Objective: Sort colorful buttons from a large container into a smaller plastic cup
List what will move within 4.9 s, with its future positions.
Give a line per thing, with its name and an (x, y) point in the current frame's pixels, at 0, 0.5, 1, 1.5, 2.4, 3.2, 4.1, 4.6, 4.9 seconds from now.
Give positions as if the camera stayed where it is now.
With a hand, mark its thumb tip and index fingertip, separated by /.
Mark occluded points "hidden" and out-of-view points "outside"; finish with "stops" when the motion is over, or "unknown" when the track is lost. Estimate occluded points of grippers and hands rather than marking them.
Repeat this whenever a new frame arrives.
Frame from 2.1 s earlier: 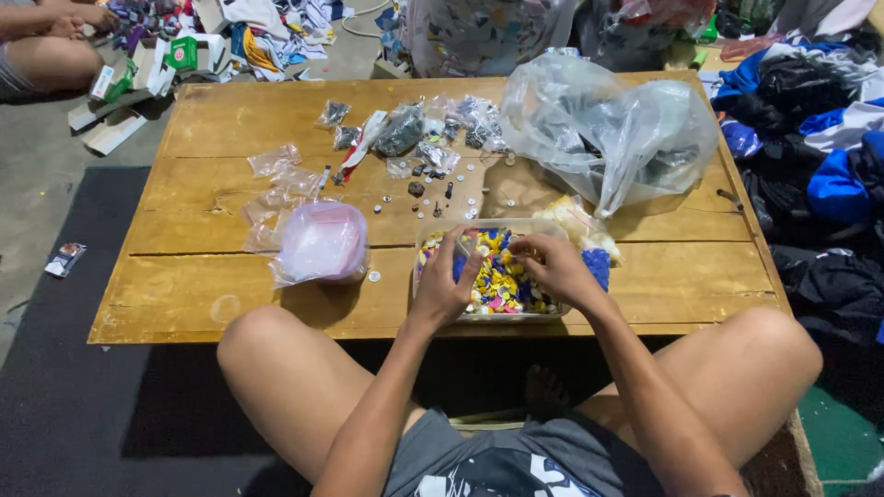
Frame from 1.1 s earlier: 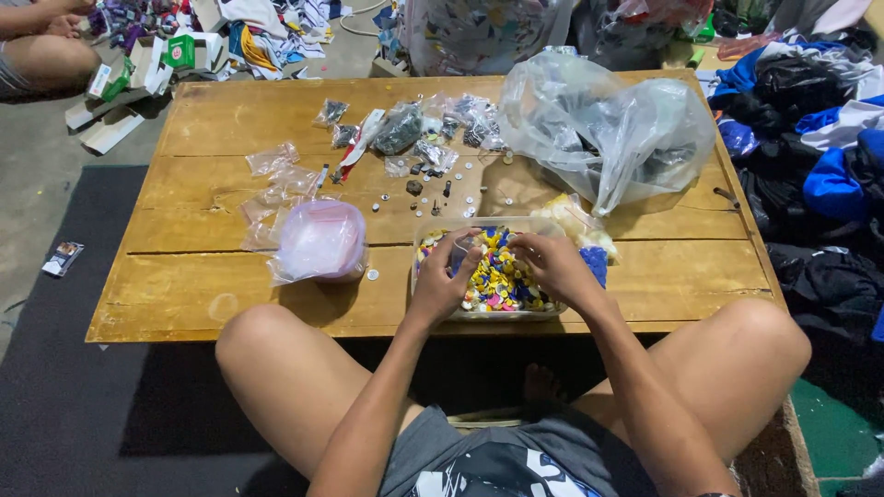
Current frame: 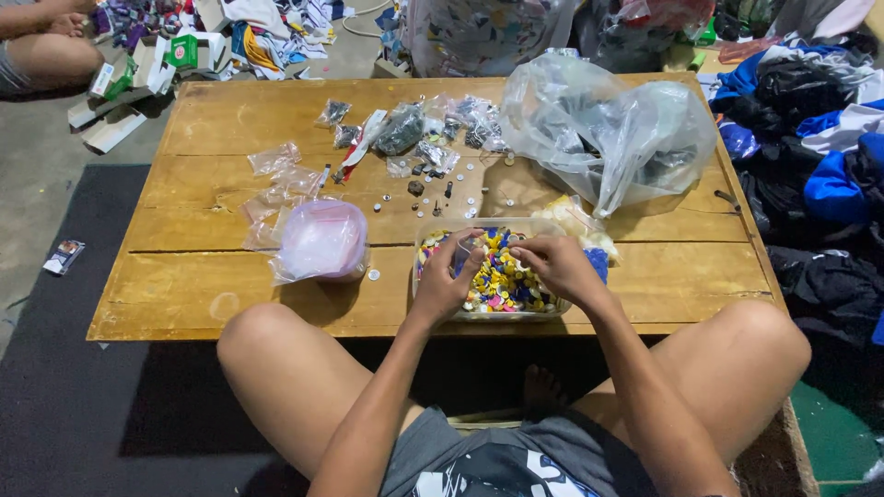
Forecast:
small clear plastic bag of blue buttons: (463, 254) (460, 253) (446, 244) (442, 245) (445, 245) (464, 255) (472, 256) (463, 254) (463, 253)
left hand: (484, 250)/(482, 231) (479, 244)/(479, 231) (464, 232)/(461, 218) (461, 234)/(457, 218) (464, 233)/(462, 217) (489, 255)/(480, 232) (492, 266)/(485, 235) (484, 253)/(475, 226) (482, 254)/(473, 228)
right hand: (515, 251)/(507, 246) (526, 246)/(514, 232) (504, 259)/(497, 244) (502, 269)/(493, 263) (491, 257)/(489, 247) (499, 247)/(494, 241) (501, 243)/(497, 239) (481, 269)/(480, 248) (493, 282)/(485, 263)

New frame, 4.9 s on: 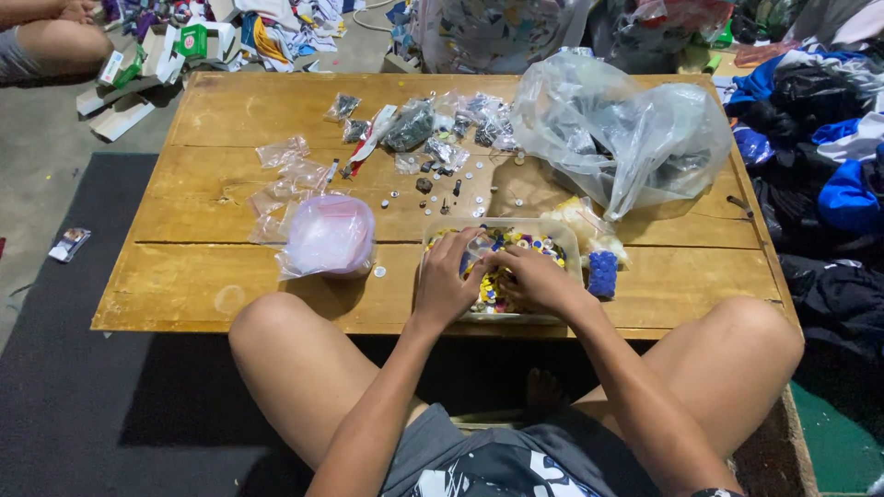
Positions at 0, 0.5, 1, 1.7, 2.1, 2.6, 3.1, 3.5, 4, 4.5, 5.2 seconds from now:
left hand: (492, 257)/(483, 231) (494, 256)/(484, 230) (495, 254)/(484, 229) (494, 254)/(483, 228) (497, 257)/(485, 233) (493, 260)/(481, 235) (486, 253)/(476, 235) (490, 254)/(479, 238) (489, 252)/(482, 236) (499, 275)/(493, 245) (491, 258)/(480, 239)
right hand: (500, 284)/(492, 265) (517, 258)/(508, 244) (524, 257)/(512, 244) (506, 271)/(508, 263) (512, 268)/(504, 265) (525, 274)/(520, 266) (530, 276)/(522, 265) (531, 276)/(524, 266) (530, 274)/(526, 265) (535, 249)/(532, 237) (523, 289)/(516, 277)

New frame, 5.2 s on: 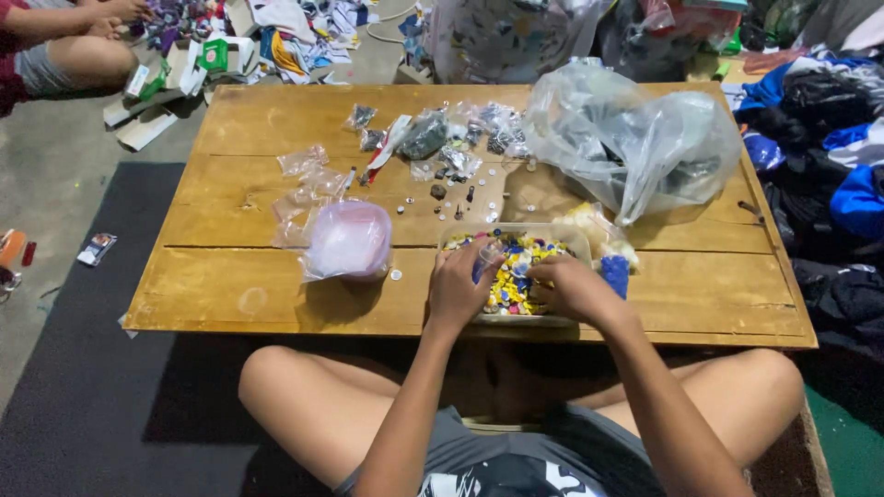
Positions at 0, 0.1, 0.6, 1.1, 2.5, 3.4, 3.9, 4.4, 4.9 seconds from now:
small clear plastic bag of blue buttons: (486, 261) (485, 262) (485, 261) (488, 267) (490, 268) (490, 270) stops
left hand: (505, 261)/(494, 243) (505, 260)/(492, 241) (504, 259)/(492, 240) (506, 265)/(500, 252) (509, 266)/(500, 247) (507, 266)/(499, 250) (510, 269)/(502, 253) (508, 288)/(509, 262) (508, 279)/(504, 260)
right hand: (535, 291)/(528, 279) (530, 290)/(520, 274) (526, 278)/(517, 267) (536, 264)/(527, 255) (532, 273)/(526, 259) (524, 288)/(516, 277) (526, 276)/(519, 265) (516, 265)/(509, 258) (515, 295)/(510, 279)

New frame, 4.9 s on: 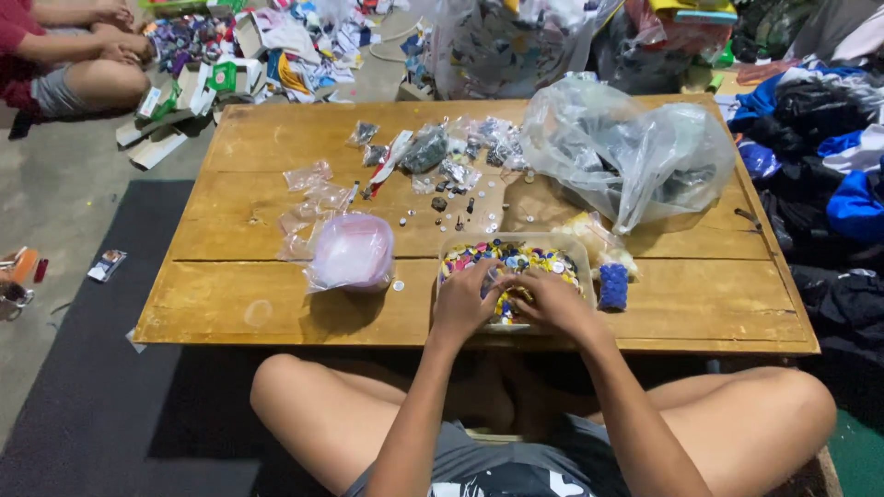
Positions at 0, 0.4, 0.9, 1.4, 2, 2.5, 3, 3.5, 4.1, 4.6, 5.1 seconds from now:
small clear plastic bag of blue buttons: (492, 282) (491, 283) (493, 281) (493, 282) (491, 283) (493, 284) (501, 285) (476, 268) (469, 262) (484, 273) (492, 276)
left hand: (506, 285)/(503, 266) (508, 281)/(503, 267) (508, 278)/(502, 267) (507, 279)/(502, 268) (508, 279)/(501, 269) (514, 289)/(503, 274) (518, 291)/(512, 270) (496, 262)/(480, 250) (480, 257)/(476, 247) (505, 272)/(494, 257) (502, 283)/(502, 259)
right hand: (514, 301)/(509, 286) (529, 280)/(518, 266) (547, 272)/(532, 249) (543, 266)/(530, 249) (544, 266)/(535, 256) (540, 274)/(530, 265) (531, 273)/(525, 265) (527, 277)/(524, 262) (500, 260)/(493, 246) (522, 268)/(527, 263) (509, 272)/(510, 268)

